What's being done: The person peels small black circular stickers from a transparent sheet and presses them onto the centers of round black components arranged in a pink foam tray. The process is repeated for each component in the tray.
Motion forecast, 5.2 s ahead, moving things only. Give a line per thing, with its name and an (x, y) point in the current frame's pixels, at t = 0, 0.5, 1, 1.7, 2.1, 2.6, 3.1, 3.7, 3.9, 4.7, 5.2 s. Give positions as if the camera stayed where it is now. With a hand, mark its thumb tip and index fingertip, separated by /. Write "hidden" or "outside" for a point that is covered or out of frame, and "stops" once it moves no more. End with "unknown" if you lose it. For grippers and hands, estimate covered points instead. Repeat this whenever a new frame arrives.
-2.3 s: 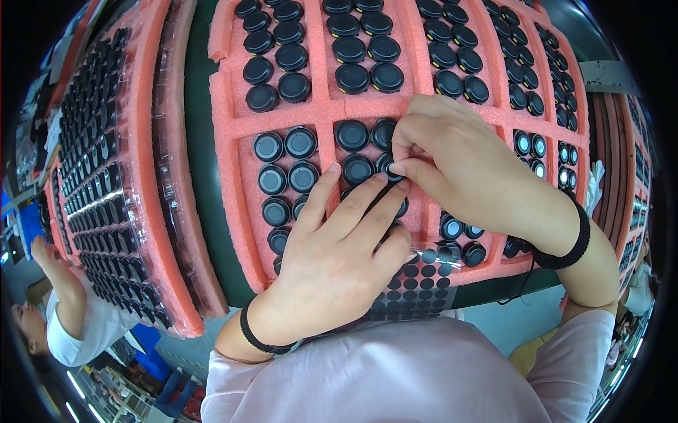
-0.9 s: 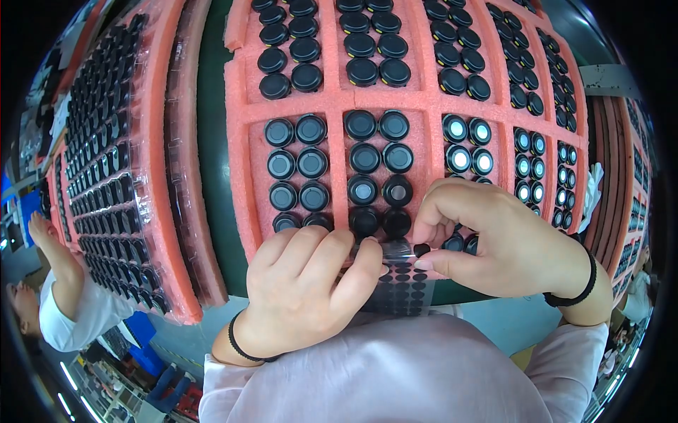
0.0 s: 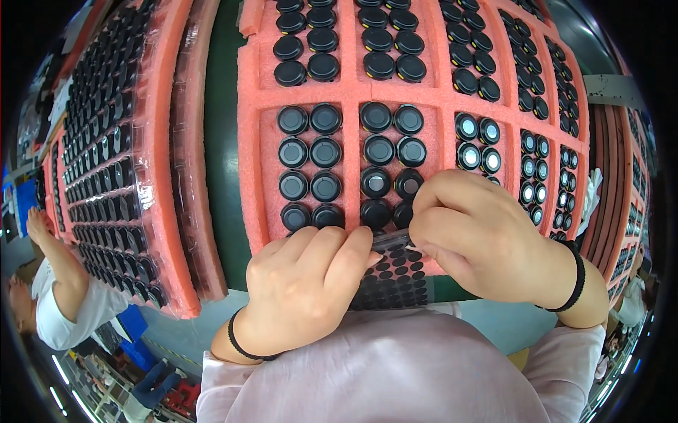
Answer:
transparent sheet of black round stickers: (394, 275) (402, 297) (404, 290) (404, 289) (409, 298) (416, 304) (426, 310) (434, 306) (436, 309) (415, 300) (437, 289)
small black round sticker: (413, 243) (379, 179) stops
left hand: (365, 259)/(363, 229) (379, 281)/(382, 249) (371, 268)/(377, 246) (373, 267)/(375, 246) (382, 284)/(383, 252) (396, 317)/(397, 285) (426, 310)/(439, 286) (427, 306)/(451, 268) (427, 302)/(461, 263) (400, 303)/(414, 261) (401, 290)/(411, 263)
right hand: (427, 240)/(427, 235) (398, 177)/(400, 169) (391, 176)/(394, 171) (393, 174)/(394, 170) (425, 239)/(427, 218) (456, 309)/(461, 286) (437, 322)/(449, 314) (437, 313)/(452, 302) (435, 311)/(450, 303) (436, 313)/(446, 310) (425, 180)/(434, 173)

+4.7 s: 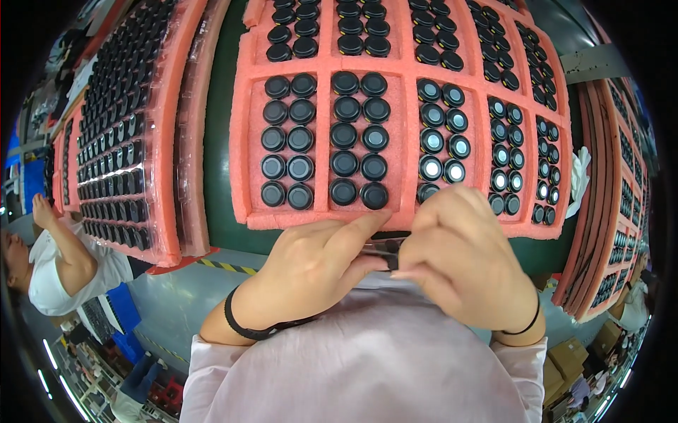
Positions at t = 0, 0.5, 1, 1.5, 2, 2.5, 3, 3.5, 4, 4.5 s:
transparent sheet of black round stickers: (383, 252) (411, 248) (410, 243) (411, 245) (410, 245) (423, 254) (441, 255) (425, 258) (419, 255) (420, 255)
left hand: (373, 264)/(382, 211) (375, 252)/(381, 217) (376, 247)/(377, 210) (376, 246)/(376, 212) (377, 247)/(375, 214) (399, 273)/(395, 235) (408, 262)/(421, 230) (399, 245)/(418, 221) (398, 243)/(412, 220) (403, 241)/(415, 220)
right hand: (406, 264)/(413, 254) (393, 139)/(401, 132) (388, 137)/(398, 133) unknown

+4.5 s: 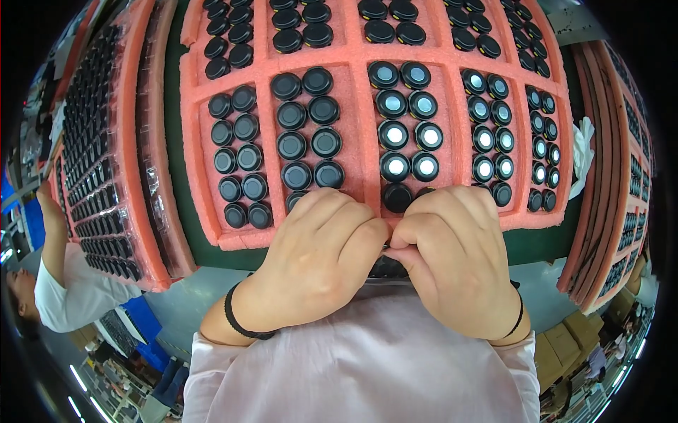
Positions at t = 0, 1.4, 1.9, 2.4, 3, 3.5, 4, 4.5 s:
transparent sheet of black round stickers: (388, 266) (414, 269) (414, 268) (418, 269) (424, 250) (426, 261) (423, 259) (431, 272)
small black round sticker: (387, 249) (395, 165) stops
small black round sticker: hidden hidden hidden hidden hidden hidden (430, 243) (434, 168)
left hand: (371, 250)/(379, 229) (385, 271)/(375, 238) (386, 270)/(372, 238) (386, 271)/(373, 240) (399, 266)/(401, 225) (409, 245)/(411, 222) (410, 247)/(402, 222) (413, 277)/(403, 240)
right hand: (397, 250)/(405, 238) (408, 159)/(416, 152) (405, 159)/(412, 152) (412, 152)/(419, 144) (433, 268)/(444, 225) (433, 248)/(445, 234) (431, 247)/(444, 236) (441, 172)/(450, 162)

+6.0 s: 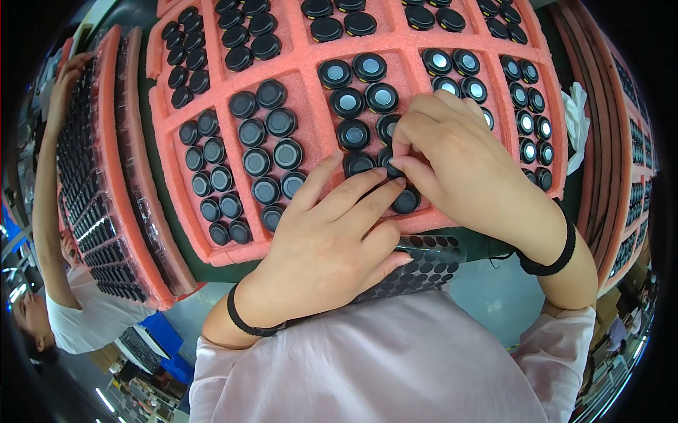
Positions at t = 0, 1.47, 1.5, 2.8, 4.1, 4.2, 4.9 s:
transparent sheet of black round stickers: hidden (410, 269) (410, 269) (396, 248) (392, 246) (392, 246) (390, 239)
small black round sticker: hidden (408, 250) (408, 250) (359, 137) (353, 136) stops
right hand: (407, 157)/(415, 150) (419, 256)/(427, 242) (418, 255)/(427, 241) (381, 136)/(388, 124) (372, 129)/(374, 120) (372, 128)/(373, 119) (421, 223)/(420, 197)

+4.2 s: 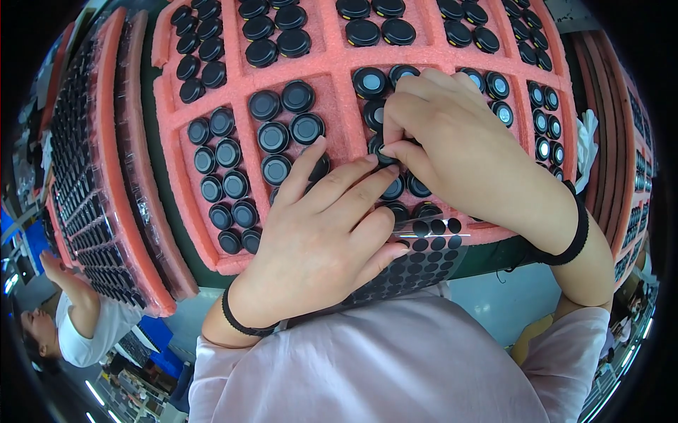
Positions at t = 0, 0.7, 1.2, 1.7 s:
left hand: (397, 251)/(373, 224) (394, 250)/(384, 220) stops
right hand: (398, 141)/(402, 133) (443, 243)/(448, 220) (438, 237)/(446, 221) (437, 236)/(442, 222)

